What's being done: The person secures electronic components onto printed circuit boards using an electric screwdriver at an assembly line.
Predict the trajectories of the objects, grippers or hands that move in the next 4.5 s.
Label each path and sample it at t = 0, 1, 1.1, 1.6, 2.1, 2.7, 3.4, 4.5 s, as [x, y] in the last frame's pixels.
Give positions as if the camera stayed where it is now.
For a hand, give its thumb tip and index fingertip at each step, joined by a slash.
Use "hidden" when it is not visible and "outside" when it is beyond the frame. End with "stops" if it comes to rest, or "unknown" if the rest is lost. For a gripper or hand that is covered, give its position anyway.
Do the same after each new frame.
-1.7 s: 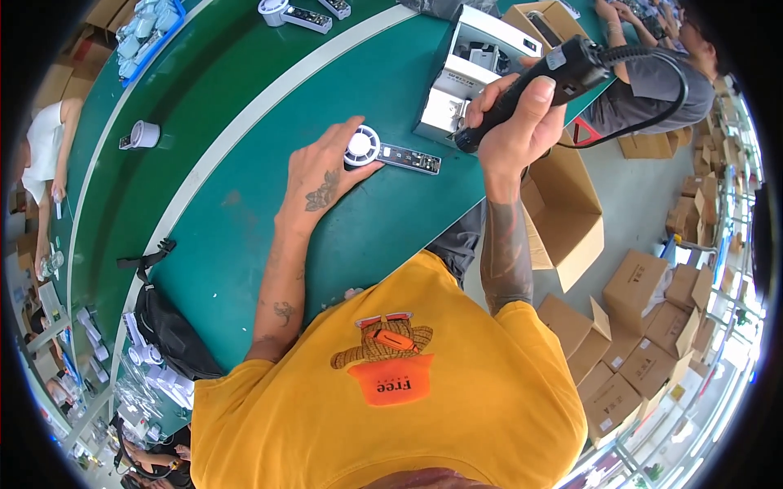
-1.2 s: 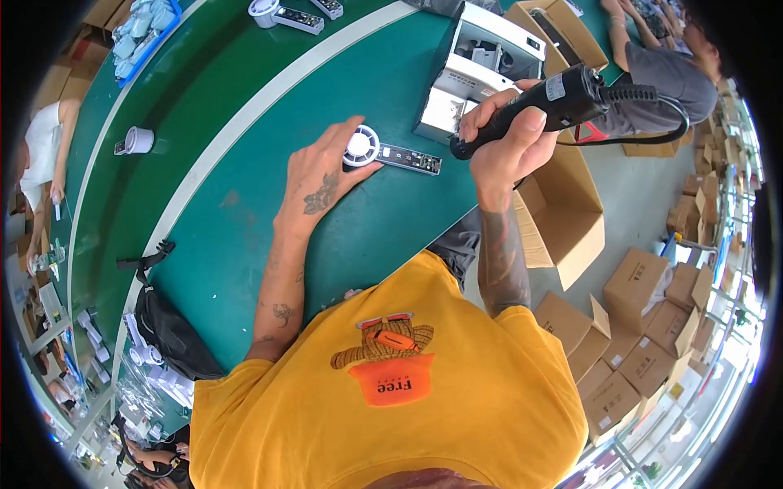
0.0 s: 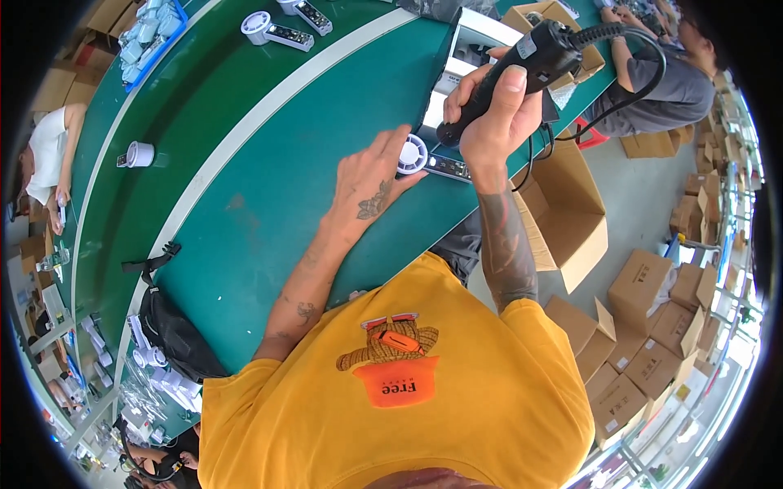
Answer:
black electric screwdriver: [511, 79] [516, 109] [567, 100] [538, 99] [517, 99] [499, 139] [510, 172] [545, 112]
white handheld fan with exposed circuit board: [432, 161] [432, 162] [431, 163] [429, 163] [423, 161] [402, 170] [156, 118] [156, 118]
white handheld fan with exposed circuit board: [273, 32] [273, 32] [273, 32] [273, 32] [273, 32] [273, 32] [273, 32] [415, 149]
left hand: [420, 174]/[407, 127] [420, 174]/[407, 128] [419, 174]/[406, 129] [420, 173]/[408, 129] [420, 174]/[408, 128] [396, 186]/[405, 142] [229, 86]/[213, 47] [401, 169]/[391, 135]
right hand: [517, 71]/[491, 54] [519, 124]/[500, 78] [568, 111]/[536, 66] [555, 91]/[518, 65] [535, 93]/[499, 72] [498, 173]/[476, 103] [505, 181]/[480, 135] [555, 105]/[526, 83]

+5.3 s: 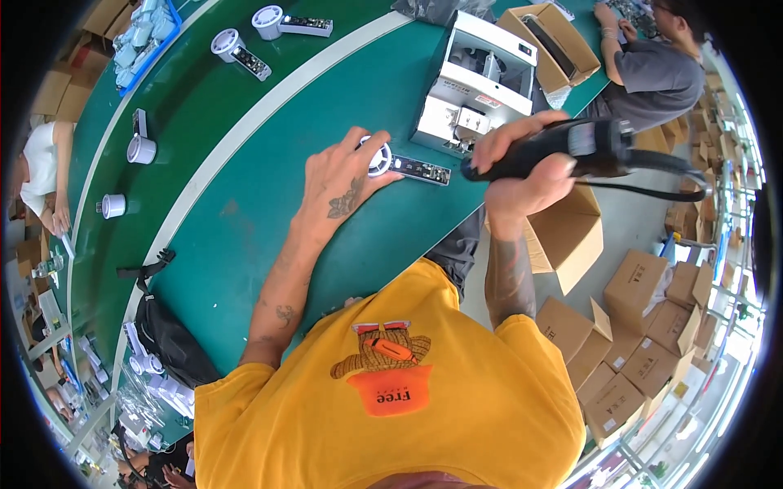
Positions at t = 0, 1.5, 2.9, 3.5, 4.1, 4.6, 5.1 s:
black electric screwdriver: [551, 149] [584, 128] [513, 108] [563, 93] [515, 104] [517, 117] [525, 117]
white handheld fan with exposed circuit board: [399, 164] [409, 170] [420, 177] [421, 179] [417, 175] [417, 171] [417, 164]
left hand: [395, 175]/[385, 140] [407, 177]/[399, 141] [421, 183]/[415, 144] stops
right hand: [569, 166]/[536, 115] [619, 135]/[572, 82] [502, 118]/[482, 85] [567, 87]/[547, 57] [534, 101]/[497, 73] [543, 120]/[503, 80] [554, 124]/[512, 79]

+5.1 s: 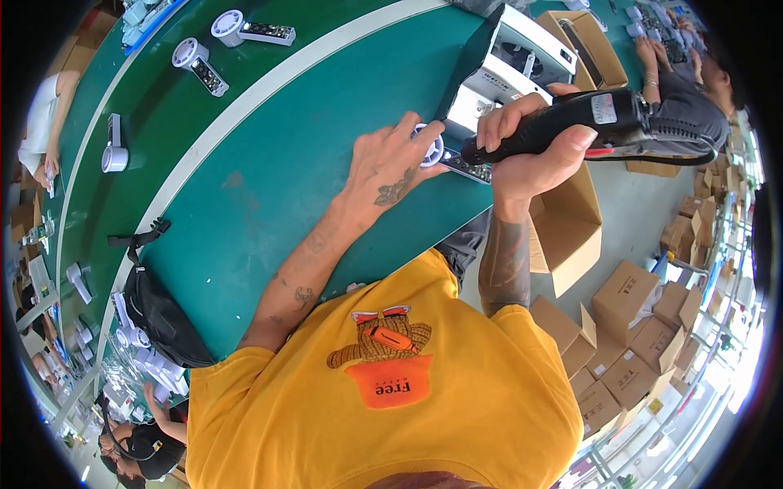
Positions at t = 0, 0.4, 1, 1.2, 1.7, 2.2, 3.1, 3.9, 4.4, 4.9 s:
black electric screwdriver: [563, 125] [544, 133] [534, 165] [519, 157] [615, 143] [571, 115] [530, 138] [564, 89] [549, 103] [546, 108]
white handheld fan with exposed circuit board: [447, 156] [446, 149] [223, 161] [166, 98] [162, 105] stops
white handheld fan with exposed circuit board: [198, 65] [198, 65] [198, 65] [198, 65] [266, 94] [419, 132] [418, 130] [431, 136] [432, 135] [434, 131]
left hand: [441, 170]/[439, 131] [441, 167]/[440, 128] [236, 188]/[213, 173] [182, 108]/[155, 93] [228, 117]/[232, 80] [400, 152]/[402, 117] [415, 153]/[412, 134] [430, 163]/[428, 144] stops
right hand: [596, 141]/[552, 83] [548, 158]/[526, 96] [568, 169]/[540, 125] [538, 160]/[520, 125] [655, 167]/[614, 99] [597, 114]/[560, 83] [521, 149]/[512, 107] [579, 79]/[551, 65] [562, 95]/[539, 80] [552, 111]/[534, 87]

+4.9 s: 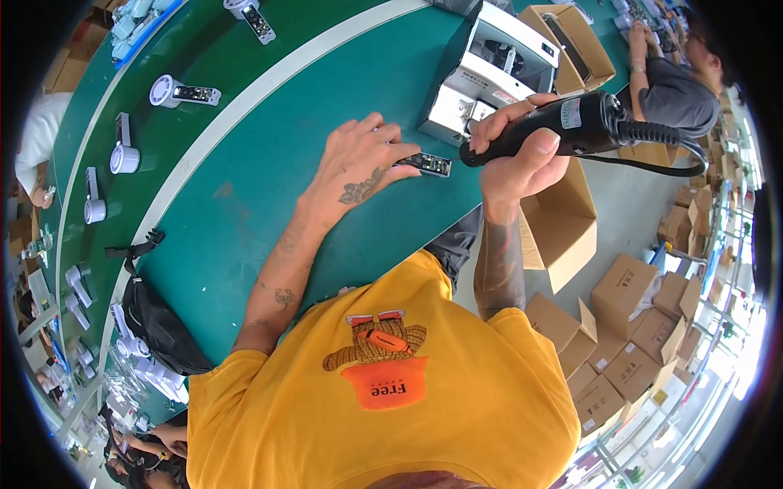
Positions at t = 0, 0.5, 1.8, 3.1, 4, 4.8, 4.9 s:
black electric screwdriver: [547, 128] [607, 138] [546, 77] [554, 67] [509, 106] [598, 123] [599, 88]
white handheld fan with exposed circuit board: [406, 159] [432, 160] [453, 146] [470, 126] [314, 107] [171, 41] [171, 41]
white handheld fan with exposed circuit board: [180, 93] [180, 93] [180, 93] [180, 93] [180, 93] [240, 73] [349, 68]
left hand: [413, 176]/[411, 154] [433, 176]/[432, 157] [428, 167]/[434, 118] [441, 149]/[448, 102] [325, 173]/[315, 138] [204, 113]/[206, 74] [284, 112]/[286, 73]
right hand: [554, 139]/[533, 97] [640, 147]/[597, 93] [565, 72]/[523, 53] [572, 57]/[532, 45] [535, 113]/[502, 71] [637, 140]/[590, 79] [632, 88]/[599, 47]

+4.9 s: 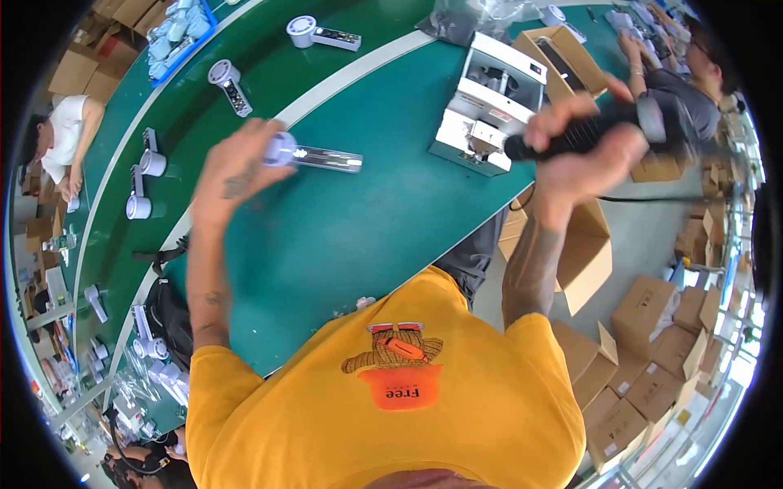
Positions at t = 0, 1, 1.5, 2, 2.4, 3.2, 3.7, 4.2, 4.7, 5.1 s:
black electric screwdriver: [593, 132] [518, 121] [528, 146] [569, 114] [538, 103] [528, 104] [533, 116] [552, 75] [510, 77] [501, 75]
white handheld fan with exposed circuit board: [306, 154] [408, 172] [409, 172] [412, 169] [414, 165] [417, 160] [419, 158] [448, 161] [437, 151] [436, 148]
left hand: [282, 171]/[279, 133] [418, 183]/[418, 167] [417, 183]/[416, 166] [421, 179]/[421, 162] [422, 177]/[423, 161] [424, 171]/[423, 155] [425, 170]/[424, 155] [451, 174]/[449, 156] [424, 169]/[425, 127] [422, 166]/[423, 126]
right hand: [631, 129]/[594, 77] [524, 115]/[504, 98] [537, 156]/[526, 120] [588, 112]/[564, 80] [549, 83]/[532, 73] [549, 92]/[524, 79] [542, 109]/[526, 93] [559, 63]/[539, 57] [519, 66]/[494, 57] [509, 64]/[488, 56]

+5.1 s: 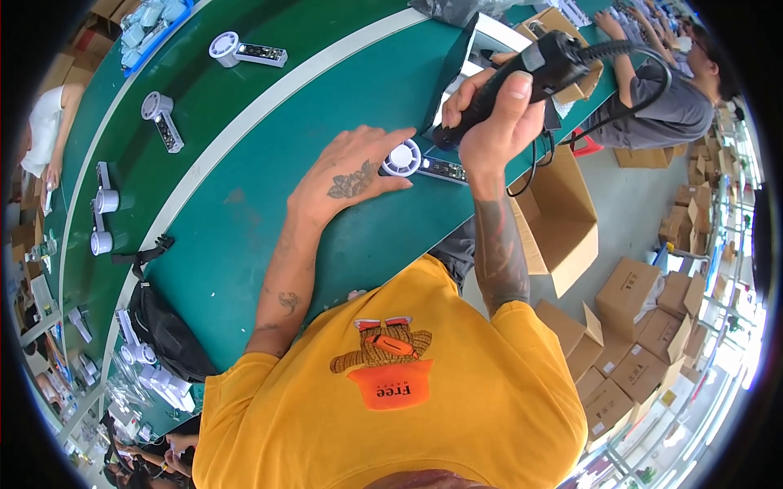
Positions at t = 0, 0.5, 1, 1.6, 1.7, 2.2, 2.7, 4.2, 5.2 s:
black electric screwdriver: [510, 88] [517, 92] [525, 91] [590, 62] [568, 54] [528, 81] [528, 87] [541, 145] [552, 86]
white handheld fan with exposed circuit board: [422, 164] [425, 157] [433, 150] [446, 148] [447, 147] [441, 142] [442, 138] [185, 75] [185, 75]
white handheld fan with exposed circuit board: [160, 119] [160, 119] [160, 119] [160, 119] [160, 119] [160, 119] [160, 119] [148, 134] [454, 127]
left hand: [405, 181]/[408, 135] [408, 178]/[411, 135] [414, 173]/[418, 126] [422, 164]/[426, 121] [422, 165]/[426, 121] [423, 163]/[425, 118] [423, 161]/[426, 115] [143, 129]/[131, 120] [434, 145]/[428, 128]
right hand: [524, 77]/[494, 61] [517, 90]/[495, 67] [515, 92]/[503, 66] [606, 52]/[575, 38] [579, 37]/[557, 34] [547, 67]/[513, 58] [543, 79]/[511, 63] [579, 157]/[529, 114] [566, 75]/[536, 62]

